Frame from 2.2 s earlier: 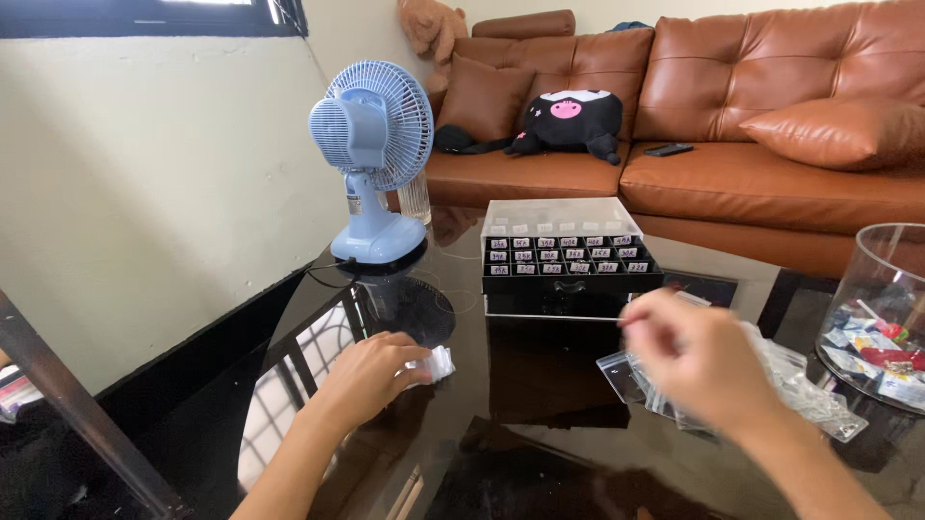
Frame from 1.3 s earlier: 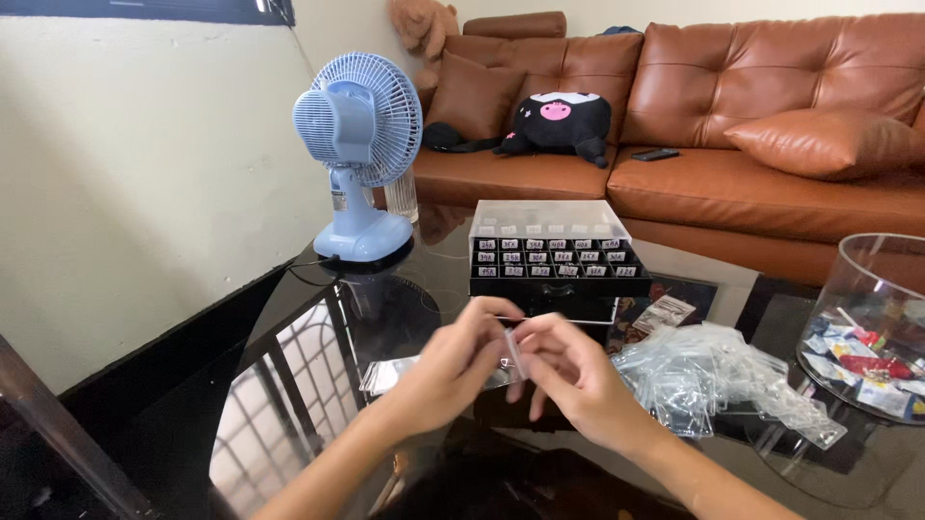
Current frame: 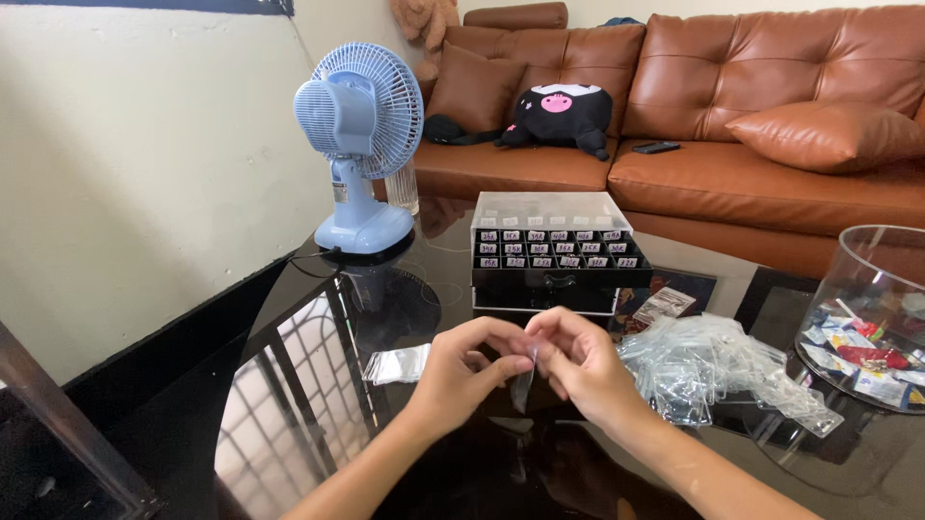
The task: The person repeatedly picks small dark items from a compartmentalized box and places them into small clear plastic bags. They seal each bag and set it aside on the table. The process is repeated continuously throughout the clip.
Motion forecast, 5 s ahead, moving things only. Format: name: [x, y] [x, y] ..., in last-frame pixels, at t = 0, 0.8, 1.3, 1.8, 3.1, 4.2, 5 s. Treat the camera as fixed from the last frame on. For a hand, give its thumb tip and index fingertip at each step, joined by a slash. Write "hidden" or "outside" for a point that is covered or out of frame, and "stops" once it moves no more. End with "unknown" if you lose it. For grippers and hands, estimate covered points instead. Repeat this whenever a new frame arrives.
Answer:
small clear zip bag: [523, 378] [525, 391] [518, 359] [512, 352] [509, 356] [523, 370] [527, 389]
left hand: [530, 361]/[529, 346] [524, 382]/[527, 391] [540, 382]/[532, 335] [529, 367]/[524, 338] [529, 372]/[522, 339] [522, 357]/[509, 349] [519, 360]/[518, 367]
right hand: [530, 342]/[525, 338] [536, 384]/[542, 383] [526, 361]/[540, 366] [554, 323]/[555, 330] [588, 248]/[587, 257] [526, 356]/[524, 360] [526, 358]/[526, 365]

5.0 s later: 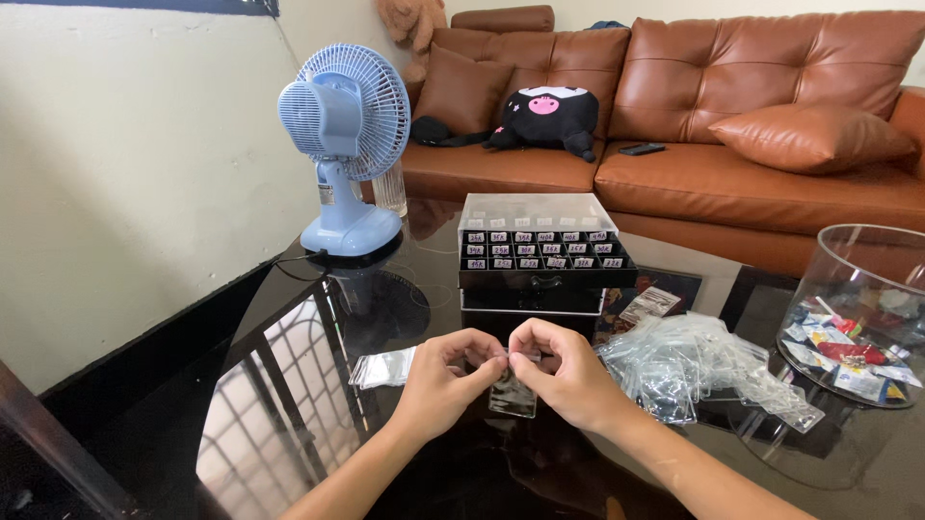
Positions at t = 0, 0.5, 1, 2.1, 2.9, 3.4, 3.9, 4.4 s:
small clear zip bag: [513, 389] [507, 380] [503, 371] hidden hidden hidden hidden hidden
left hand: [504, 359]/[504, 367] [501, 354]/[501, 358] [503, 349]/[499, 342] [411, 342]/[416, 334] [396, 378]/[399, 365] [397, 395]/[399, 375] [385, 380]/[393, 373] [379, 383]/[388, 378]
right hand: [512, 357]/[512, 365] [512, 352]/[515, 359] [523, 345]/[519, 347] [582, 353]/[576, 365] [607, 352]/[601, 360] [561, 371]/[569, 378] [560, 375]/[570, 382] [559, 379]/[563, 385]

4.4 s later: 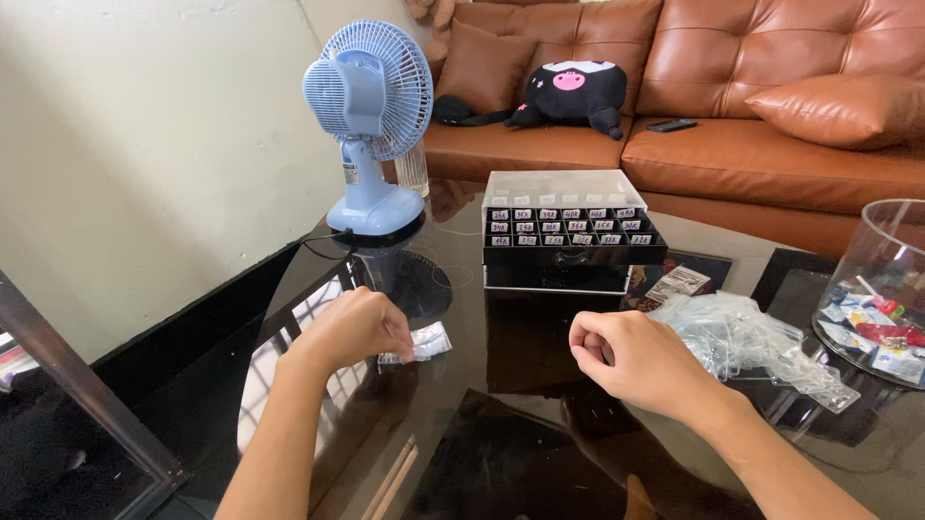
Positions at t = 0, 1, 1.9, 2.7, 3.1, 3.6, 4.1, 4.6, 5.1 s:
small clear zip bag: [419, 344] [546, 336] [533, 348] [530, 367] [528, 383] [533, 400] [537, 347] [529, 330] [528, 327]
small clear zip bag: hidden [533, 332] [441, 308] [401, 337] stops
left hand: [404, 356]/[412, 351] [547, 357]/[550, 340] [434, 295]/[442, 298] [539, 341]/[544, 328] [541, 365]/[534, 359] [543, 375]/[543, 380] [567, 385]/[558, 322] [544, 345]/[539, 317] [544, 341]/[537, 314]
right hand: [582, 354]/[586, 360] [555, 329]/[544, 350] [557, 337]/[546, 350] [549, 344]/[535, 340] [537, 353]/[551, 346] [545, 391]/[535, 387] [547, 344]/[549, 348] [607, 221]/[603, 229] [584, 240]/[579, 245]

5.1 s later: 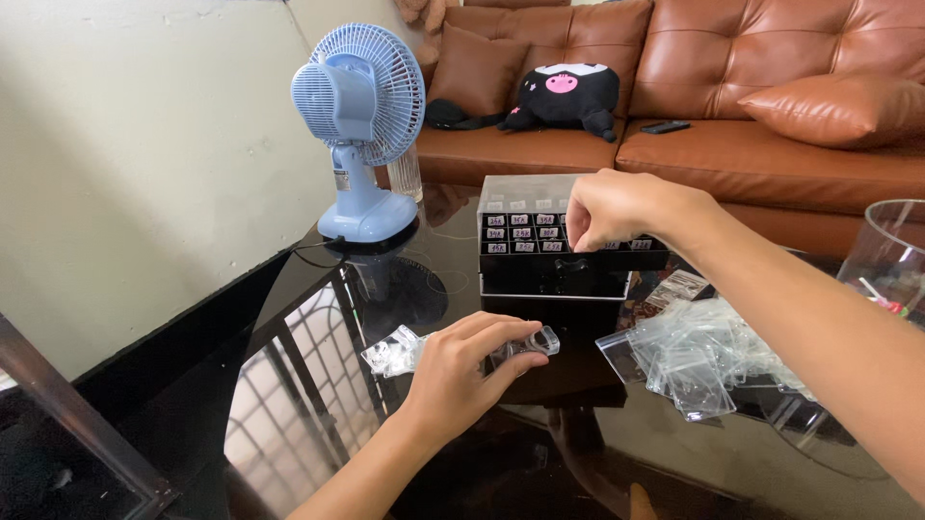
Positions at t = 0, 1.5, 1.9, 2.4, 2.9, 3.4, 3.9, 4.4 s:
small clear zip bag: [529, 344] [515, 342] [515, 356] [530, 363] stops
left hand: [546, 358]/[538, 330] [538, 354]/[525, 332] [533, 354]/[512, 327] [532, 346]/[521, 343] [525, 351]/[521, 349] [517, 340]/[517, 333] stops
right hand: [583, 249]/[579, 254] [535, 336]/[532, 347] [527, 346]/[521, 358] [530, 340]/[523, 339] [523, 347]/[528, 350] [529, 343]/[527, 346] stops

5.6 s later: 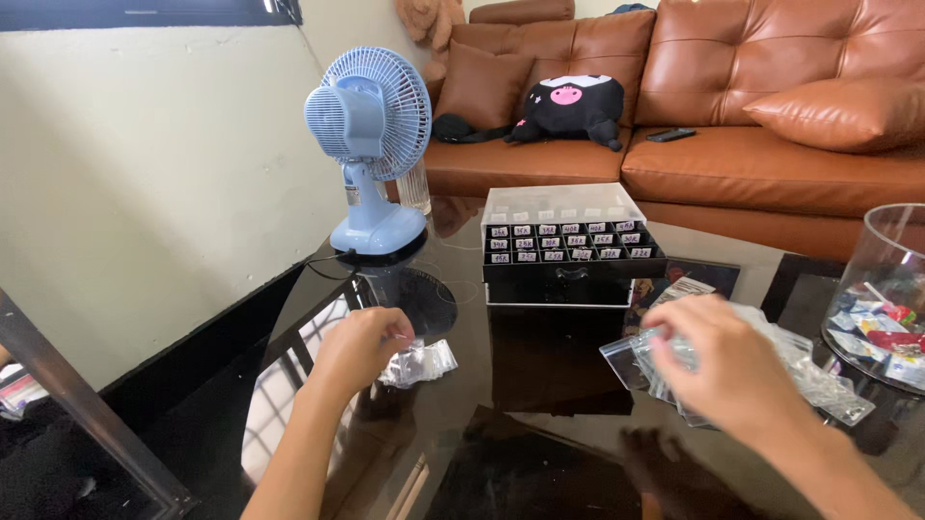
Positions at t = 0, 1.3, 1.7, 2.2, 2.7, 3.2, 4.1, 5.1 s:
small clear zip bag: [405, 357] [511, 383] [519, 378] [520, 362] [516, 341] [510, 337] [517, 341] [525, 359]
left hand: [400, 343]/[405, 346] [518, 357]/[518, 352] [507, 357]/[518, 363] [541, 386]/[531, 333] [515, 344]/[512, 343] [509, 340]/[505, 343] [513, 348]/[510, 346] [529, 360]/[522, 351]
right hand: [655, 346]/[646, 334] [523, 350]/[521, 362] [523, 354]/[531, 364] [534, 353]/[533, 362] [566, 286]/[554, 300] [578, 259]/[574, 256] [568, 263]/[566, 267] [535, 344]/[528, 346]

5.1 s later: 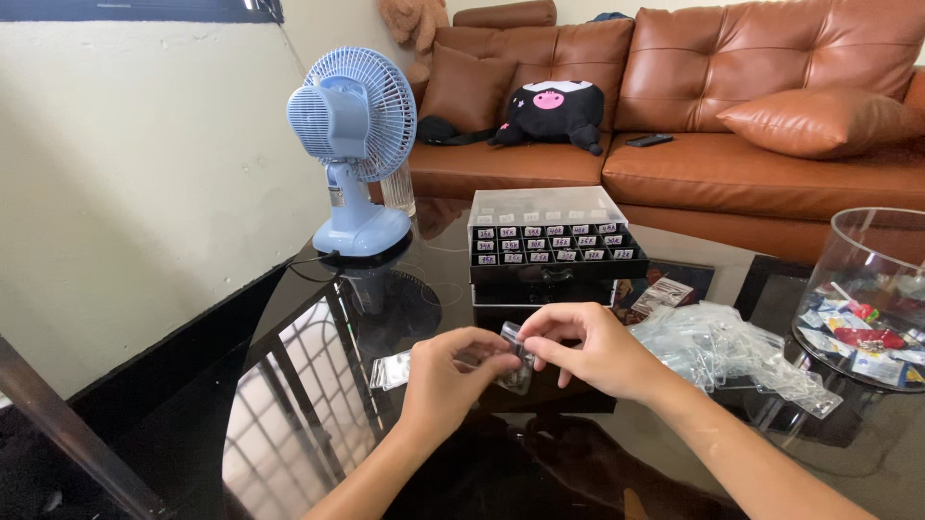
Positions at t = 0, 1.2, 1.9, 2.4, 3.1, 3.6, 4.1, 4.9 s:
small clear zip bag: [515, 360] [518, 391] [517, 376] [515, 370] [508, 379] [518, 381] [681, 335] hidden
left hand: [519, 361]/[512, 352] [513, 356]/[515, 363] [506, 356]/[504, 353] [504, 344]/[504, 343] [506, 350]/[509, 347] [506, 356]/[507, 350] [398, 371]/[397, 363] [437, 367]/[426, 360]
right hand: [525, 345]/[518, 347] [518, 359]/[520, 369] [523, 348]/[520, 354] [526, 344]/[522, 346] [514, 349]/[516, 337] [523, 356]/[515, 356] [685, 332]/[699, 323] [512, 364]/[519, 367]

